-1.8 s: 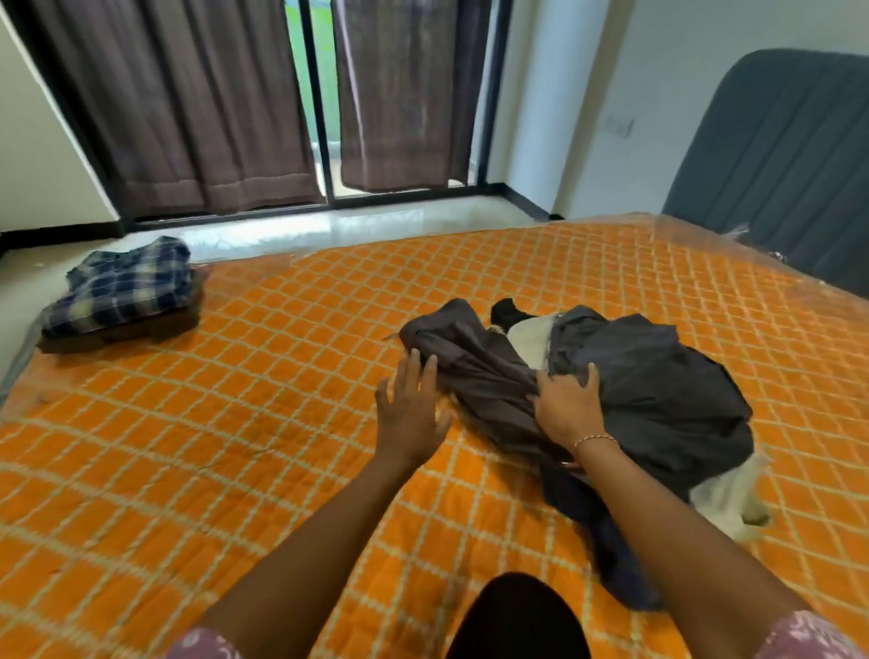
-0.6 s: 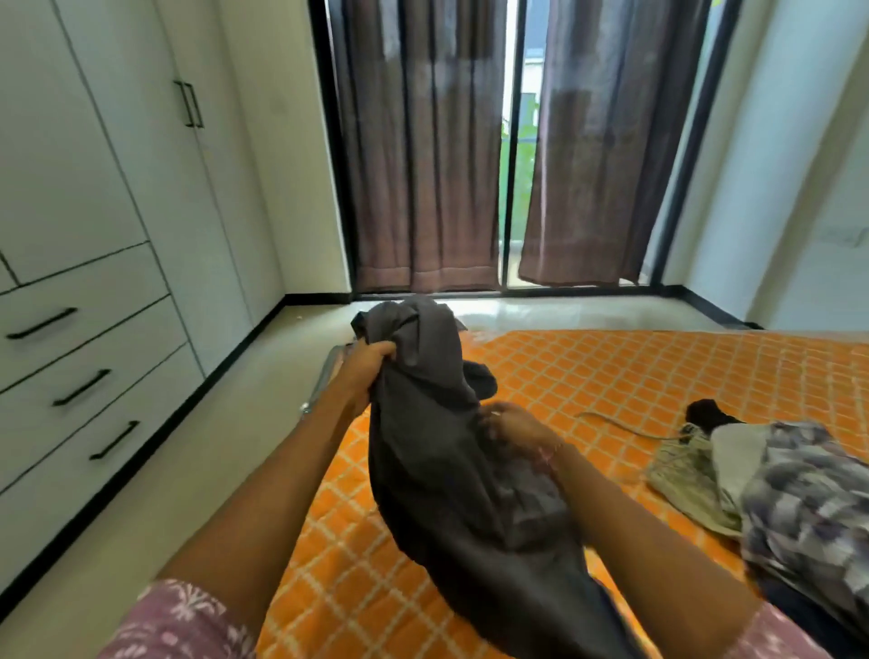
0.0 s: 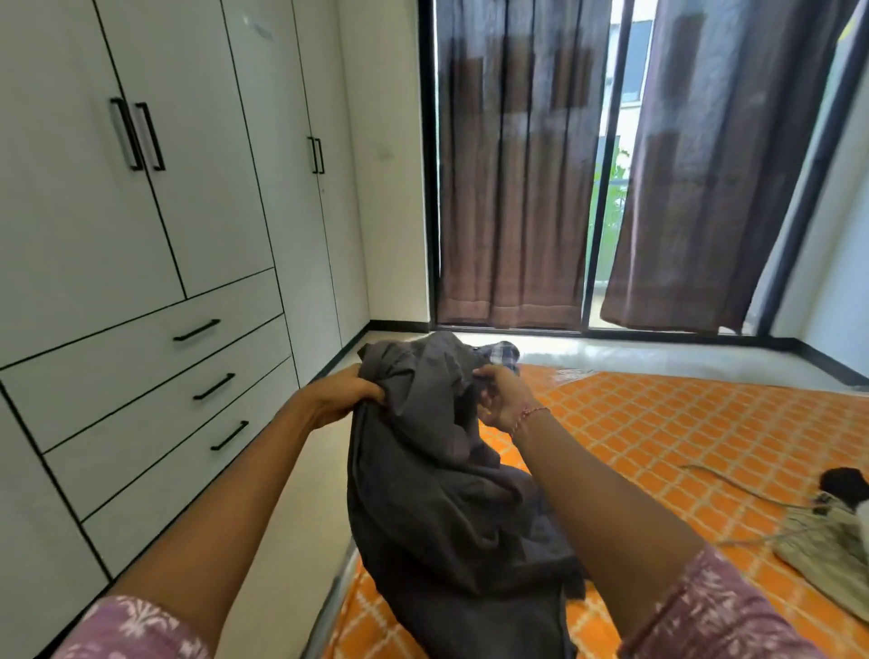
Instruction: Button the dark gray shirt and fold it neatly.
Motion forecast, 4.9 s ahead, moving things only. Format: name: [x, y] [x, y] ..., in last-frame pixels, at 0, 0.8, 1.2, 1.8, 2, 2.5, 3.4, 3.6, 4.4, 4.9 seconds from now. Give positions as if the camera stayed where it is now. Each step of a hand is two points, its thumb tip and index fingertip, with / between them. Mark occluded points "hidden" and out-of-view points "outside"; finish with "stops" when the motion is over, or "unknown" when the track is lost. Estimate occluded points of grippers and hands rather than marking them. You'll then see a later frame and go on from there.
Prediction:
dark gray shirt: [448, 503] [521, 463] [507, 480] [507, 466] [517, 466] [521, 378] [512, 483] [515, 534] outside outside
left hand: [398, 409]/[397, 378] [457, 331]/[456, 331] [458, 298]/[460, 298] [415, 320]/[416, 320] [472, 362]/[463, 352] [398, 156]/[404, 138] [468, 341]/[458, 348] [498, 452]/[481, 431] outside/[487, 632] [548, 616]/[512, 565]
right hand: [475, 371]/[479, 373] [517, 314]/[521, 302] [556, 278]/[562, 271] [582, 344]/[590, 348] [601, 271]/[591, 269] [607, 129]/[605, 125] [550, 340]/[548, 342] [517, 423]/[529, 416] [538, 635]/[557, 607] [599, 521]/[596, 529]

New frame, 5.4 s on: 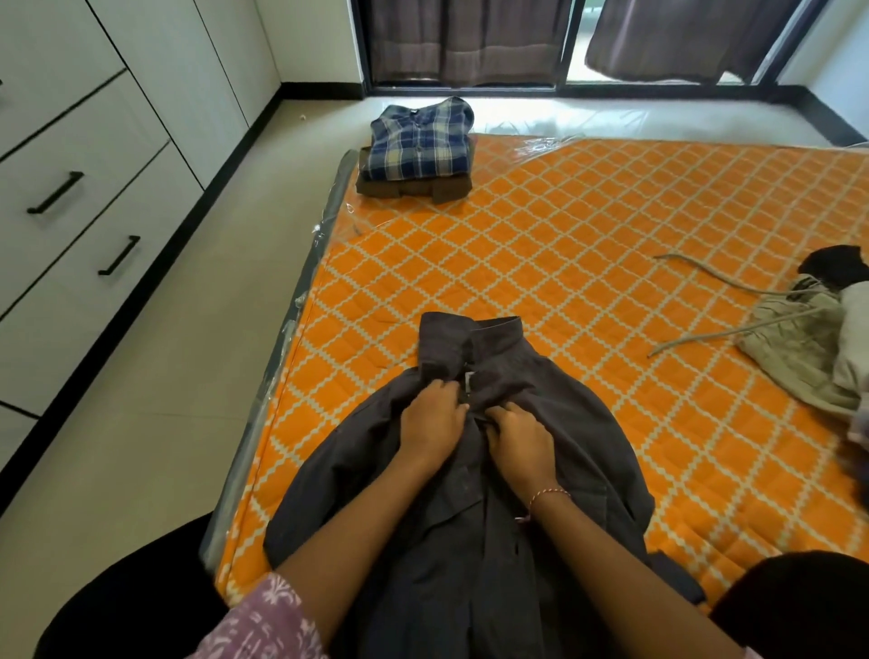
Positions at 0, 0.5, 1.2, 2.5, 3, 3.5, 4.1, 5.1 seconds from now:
dark gray shirt: [471, 505] [476, 511] [480, 520] [472, 525] [468, 523] [477, 528] [475, 544] [485, 557]
left hand: [460, 396]/[454, 397] [462, 401]/[463, 407] [478, 436]/[452, 422] [466, 429]/[465, 428] [464, 432]/[466, 434] [470, 420]/[471, 425] [483, 416]/[482, 419] [499, 417]/[505, 427]
right hand: [491, 415]/[487, 415] [502, 436]/[503, 434] [526, 419]/[523, 413] [500, 452]/[486, 429] [472, 409]/[487, 414] [511, 430]/[515, 428] [518, 418]/[508, 417] [516, 431]/[506, 421]

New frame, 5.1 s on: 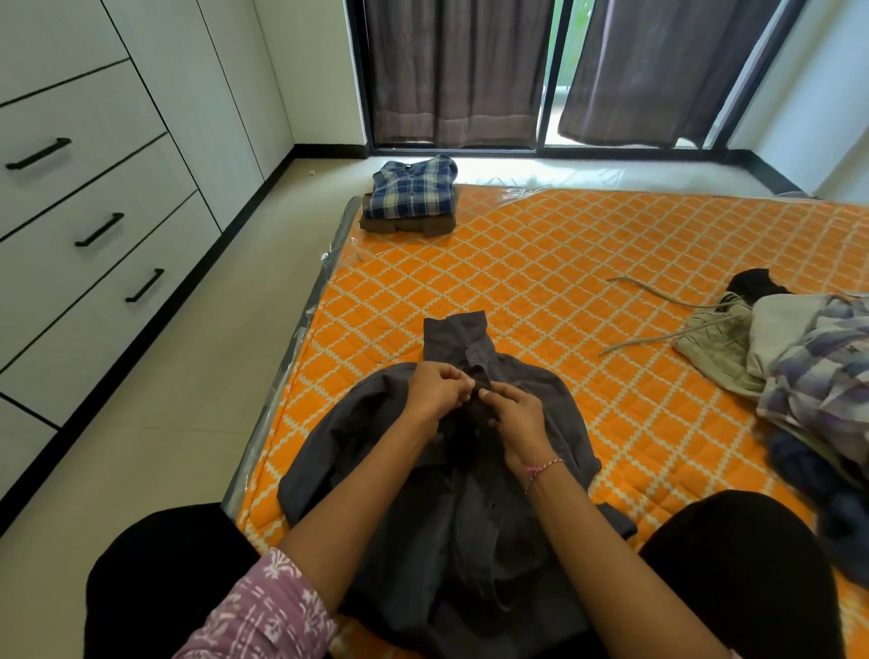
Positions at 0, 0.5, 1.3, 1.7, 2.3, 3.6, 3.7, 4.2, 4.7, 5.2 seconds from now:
left hand: [468, 384]/[472, 387] [469, 389]/[473, 392] [472, 376]/[468, 375] [467, 371]/[463, 372] [453, 420]/[437, 396] [465, 431]/[454, 423] [467, 447]/[445, 428] [418, 427]/[437, 436] [432, 415]/[438, 418] [424, 420]/[425, 425]
right hand: [481, 393]/[474, 387] [488, 392]/[477, 394] [480, 378]/[477, 381] [475, 377]/[473, 376] [480, 359]/[475, 357] [497, 435]/[493, 425] [505, 431]/[502, 422] [487, 423]/[483, 417] [469, 440]/[469, 434] [473, 446]/[468, 435]

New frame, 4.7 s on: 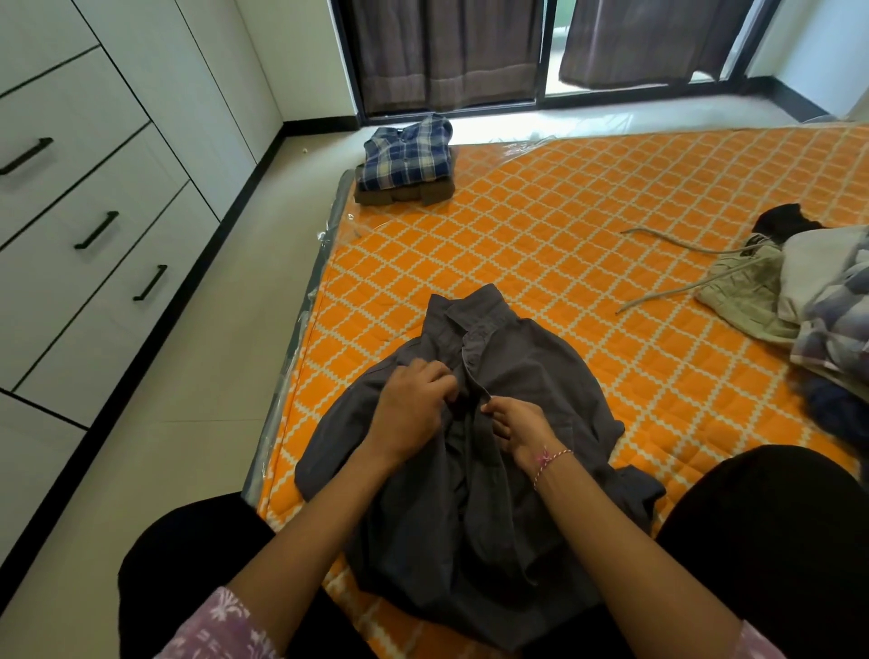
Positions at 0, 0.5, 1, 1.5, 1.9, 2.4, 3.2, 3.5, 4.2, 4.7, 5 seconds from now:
left hand: [443, 390]/[450, 392] [436, 395]/[438, 400] [464, 403]/[463, 407] [478, 396]/[491, 392] [470, 390]/[481, 380] [468, 386]/[485, 381] [478, 388]/[484, 372] [485, 391]/[486, 376] [483, 383]/[479, 384] [480, 368]/[474, 386] [457, 361]/[459, 374]
right hand: [484, 413]/[484, 406] [489, 418]/[482, 407] [483, 412]/[481, 401] [499, 394]/[496, 383] [492, 391]/[489, 380] [487, 392]/[488, 383] [493, 395]/[500, 388] [508, 394]/[508, 386] [497, 384]/[500, 352] [498, 377]/[513, 368] [495, 362]/[515, 359]

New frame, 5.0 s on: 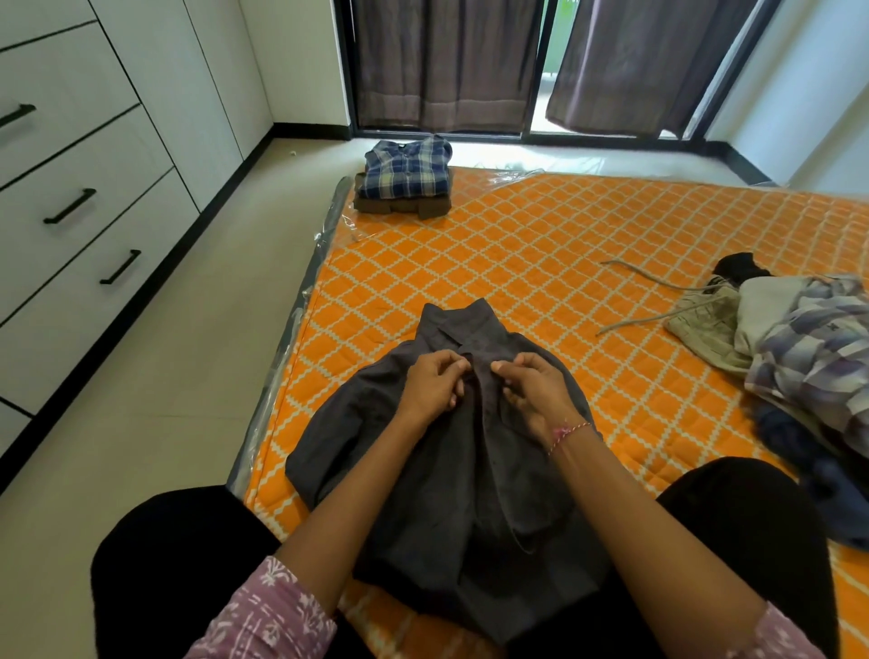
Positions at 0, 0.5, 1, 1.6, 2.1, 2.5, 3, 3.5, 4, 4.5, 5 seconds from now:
dark gray shirt: [455, 466] [458, 463] [458, 457] [457, 455] [459, 455] [462, 463] [466, 465] [465, 464] [465, 459] [485, 419] [481, 425]
left hand: [458, 364]/[461, 375] [475, 423]/[448, 414] [429, 427]/[442, 427] [446, 421]/[432, 425] [457, 442]/[452, 446] [485, 418]/[483, 428] [487, 415]/[487, 427] [484, 412]/[488, 424] [486, 381]/[491, 390] [512, 249]/[511, 265] [500, 266]/[504, 280]
right hand: [494, 368]/[515, 365] [495, 435]/[502, 424] [511, 407]/[505, 412] [491, 427]/[501, 428] [498, 451]/[495, 441] [495, 415]/[501, 400] [500, 418]/[500, 402] [505, 421]/[502, 413] [497, 387]/[501, 375] [524, 263]/[546, 242] [517, 271]/[529, 269]

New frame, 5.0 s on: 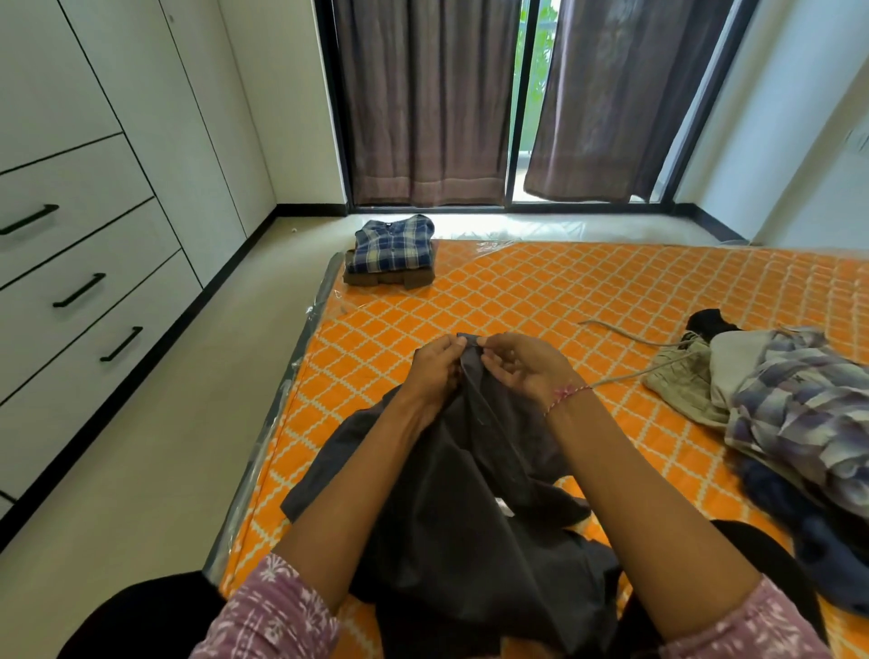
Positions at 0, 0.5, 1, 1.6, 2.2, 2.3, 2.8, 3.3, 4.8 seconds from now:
dark gray shirt: [455, 496] [455, 493] [454, 466] [445, 497] [443, 513] [436, 516] [435, 506] [439, 502] [447, 521]
left hand: [467, 339]/[470, 352] [416, 432]/[432, 429] [379, 366]/[370, 384] [410, 501]/[412, 497] [377, 492]/[383, 522] [395, 563]/[379, 598] [443, 489]/[439, 500] [429, 450]/[438, 446] [431, 463]/[428, 477]
right hand: [482, 343]/[491, 341] [458, 349]/[472, 348] [520, 314]/[529, 325] [469, 431]/[488, 446] [451, 454]/[457, 456] [451, 476]/[464, 481] [450, 579]/[441, 539] [507, 524]/[501, 498] [489, 500]/[499, 488]

